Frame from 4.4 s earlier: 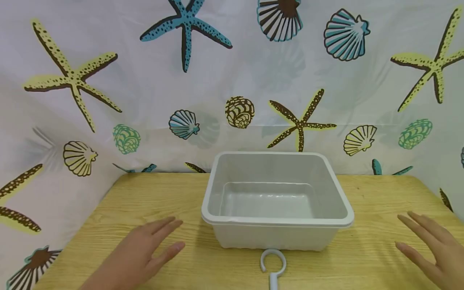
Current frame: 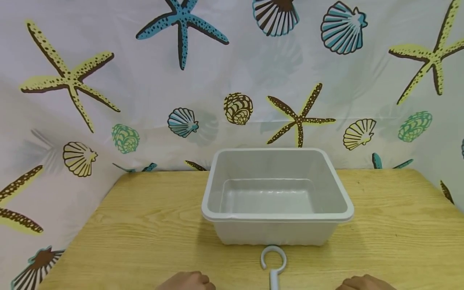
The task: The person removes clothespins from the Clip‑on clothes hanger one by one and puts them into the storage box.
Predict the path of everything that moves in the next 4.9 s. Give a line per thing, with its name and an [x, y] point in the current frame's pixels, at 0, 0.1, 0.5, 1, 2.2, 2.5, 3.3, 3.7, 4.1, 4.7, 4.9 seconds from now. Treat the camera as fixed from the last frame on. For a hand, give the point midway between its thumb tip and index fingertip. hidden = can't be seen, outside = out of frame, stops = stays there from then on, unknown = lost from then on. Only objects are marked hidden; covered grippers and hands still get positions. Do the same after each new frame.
pale blue clip-on clothes hanger: hidden hidden hidden [275, 284] [264, 209] [258, 186] [253, 180] [245, 177] [229, 169] [236, 178] [236, 177]
white clothespin: hidden hidden hidden hidden hidden hidden hidden [349, 200] [341, 187] [361, 200] [362, 199]
pale yellow clothespin: hidden hidden hidden hidden [339, 235] [330, 211] [328, 207] [317, 203] [307, 193] [308, 207] [309, 208]
dark teal clothespin: hidden hidden hidden hidden [297, 229] [292, 209] [292, 203] [283, 199] [267, 191] [273, 201] [270, 200]

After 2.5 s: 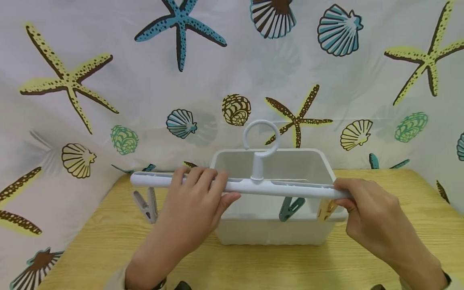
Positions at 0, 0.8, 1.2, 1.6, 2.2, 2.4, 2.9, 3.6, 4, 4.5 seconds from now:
pale blue clip-on clothes hanger: [256, 186] [251, 180] [243, 177] [227, 170] [234, 178] [234, 178] [240, 184] [230, 177] [230, 177] [244, 185]
white clothespin: hidden hidden [345, 199] [337, 187] [358, 199] [359, 199] [360, 197] [352, 197] [349, 199] [362, 199]
pale yellow clothespin: [326, 210] [324, 207] [314, 202] [304, 193] [305, 207] [307, 208] [312, 208] [298, 197] [299, 199] [314, 217]
dark teal clothespin: [289, 209] [290, 203] [280, 199] [265, 192] [271, 201] [268, 200] [275, 205] [263, 193] [263, 196] [278, 208]
left hand: [218, 183] [226, 178] [218, 172] [205, 168] [213, 175] [213, 177] [218, 186] [210, 177] [211, 178] [222, 186]
right hand: [315, 186] [312, 177] [307, 177] [301, 176] [322, 194] [322, 195] [332, 193] [325, 194] [322, 197] [330, 195]

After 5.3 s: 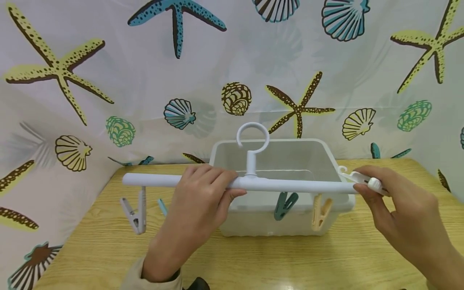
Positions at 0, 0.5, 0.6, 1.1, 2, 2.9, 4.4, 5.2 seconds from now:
pale blue clip-on clothes hanger: [251, 183] [252, 185] [252, 185] [258, 189] stops
white clothespin: [366, 181] [359, 178] [358, 178] [355, 174] [348, 167] [341, 157] hidden hidden
pale yellow clothespin: [320, 213] [320, 215] [320, 215] [328, 218] [330, 208] [331, 216] [335, 215] [334, 210]
dark teal clothespin: [284, 206] [285, 207] [284, 208] [291, 210] [291, 205] [291, 210] [295, 209] [294, 205]
left hand: [230, 182] [229, 184] [228, 186] [233, 190] [233, 185] stops
right hand: [333, 179] [327, 175] [326, 174] [324, 171] [318, 166] [314, 156] [286, 155] [345, 195]

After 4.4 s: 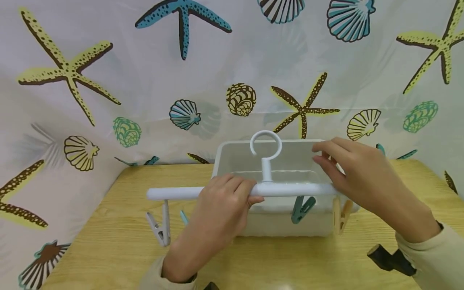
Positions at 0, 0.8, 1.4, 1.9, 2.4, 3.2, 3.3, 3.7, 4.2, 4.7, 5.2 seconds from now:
pale blue clip-on clothes hanger: [267, 188] [265, 186] [268, 188] [273, 193] [273, 194] [272, 198] stops
pale yellow clothespin: [341, 215] [340, 210] [346, 216] [354, 228] [362, 221] [370, 220] [368, 219] [366, 220] [366, 220] [367, 223] [365, 224]
dark teal clothespin: [301, 209] [299, 205] [304, 208] [307, 214] [306, 215] [309, 219] [306, 220] [305, 223] [303, 224] [305, 222] [301, 223]
left hand: [244, 188] [242, 185] [245, 188] [249, 192] [249, 192] [247, 199] [245, 200] [243, 201] [243, 203] [245, 202] [244, 196]
right hand: [292, 155] [351, 195] [324, 215] [319, 220] [325, 217] [342, 228] [341, 228] [341, 230] [343, 229] [344, 233] [341, 234]

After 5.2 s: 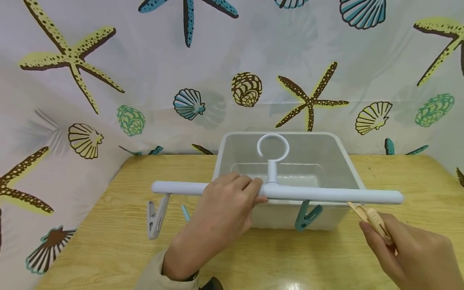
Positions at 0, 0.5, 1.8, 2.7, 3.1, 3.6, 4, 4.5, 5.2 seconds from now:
pale blue clip-on clothes hanger: [273, 190] [272, 191] [270, 189] [266, 187] [261, 184] [258, 181] [260, 185] [264, 189] [263, 189]
pale yellow clothespin: [373, 220] [375, 220] [380, 219] [394, 212] [390, 212] [394, 211] [401, 211] [405, 200] [394, 190]
dark teal clothespin: [306, 217] [306, 217] [305, 217] [301, 215] [297, 211] [295, 208] [295, 211] [298, 216] [299, 216]
left hand: [248, 189] [247, 187] [245, 186] [241, 185] [237, 186] [234, 182] [237, 184] [240, 188] [240, 189]
right hand: [347, 229] [347, 226] [350, 221] [362, 213] [360, 215] [362, 212] [366, 211] [371, 204] [362, 194]

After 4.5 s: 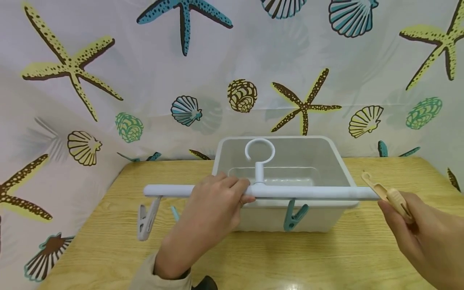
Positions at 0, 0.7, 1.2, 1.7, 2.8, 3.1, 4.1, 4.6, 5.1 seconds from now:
pale yellow clothespin: [393, 199] [383, 189] [371, 183] [357, 176] [326, 164] [322, 162] hidden hidden hidden
right hand: [362, 204] [353, 194] [345, 192] [332, 177] [306, 171] [303, 168] [317, 199] [286, 228] [282, 218]

